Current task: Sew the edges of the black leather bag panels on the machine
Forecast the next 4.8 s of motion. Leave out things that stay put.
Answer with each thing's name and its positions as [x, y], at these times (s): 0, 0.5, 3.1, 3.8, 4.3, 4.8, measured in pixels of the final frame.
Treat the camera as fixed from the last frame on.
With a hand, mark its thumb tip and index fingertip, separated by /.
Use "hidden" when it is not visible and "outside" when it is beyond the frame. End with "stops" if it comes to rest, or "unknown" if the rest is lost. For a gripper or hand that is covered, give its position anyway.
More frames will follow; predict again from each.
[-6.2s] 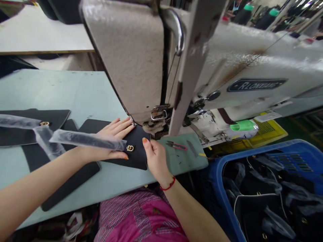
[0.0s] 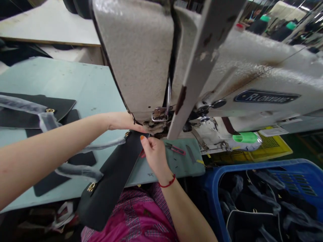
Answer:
black leather bag panel with wrapped handle: [115, 178] [141, 191] [110, 193] [139, 109] stops
black leather bag panel with wrapped handle: [62, 165] [62, 165] [62, 165] [20, 227] hidden hidden
left hand: [141, 132]/[140, 124] [152, 133]/[154, 129] [91, 172]/[94, 153] [66, 193]/[69, 193] unknown
right hand: [142, 137]/[144, 152] [147, 139]/[153, 151] [107, 182]/[113, 181] [145, 167]/[145, 161] [149, 182]/[148, 187] [158, 179]/[161, 194]

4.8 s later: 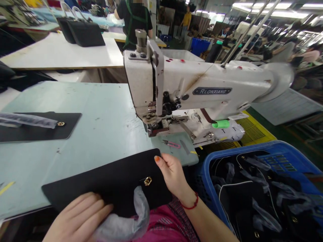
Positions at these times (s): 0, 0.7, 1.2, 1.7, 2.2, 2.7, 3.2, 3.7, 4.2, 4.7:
black leather bag panel with wrapped handle: [111, 186] [118, 161] [121, 151] [118, 121] [131, 113] [136, 124] [134, 122] [132, 122] [131, 122] [128, 119]
left hand: [102, 217]/[112, 201] [142, 191]/[139, 175] [127, 171]/[139, 163] [132, 138]/[131, 135] [140, 123]/[139, 122] [139, 125]/[140, 127] [140, 127]/[140, 128] [139, 127]/[139, 127] [138, 128]/[139, 127] [138, 129]/[137, 129]
right hand: [157, 156]/[161, 169] [149, 160]/[141, 166] [142, 159]/[135, 161] [144, 144]/[140, 157] [149, 130]/[144, 139] [148, 129]/[144, 140] [147, 130]/[143, 143] [146, 129]/[140, 141] stops

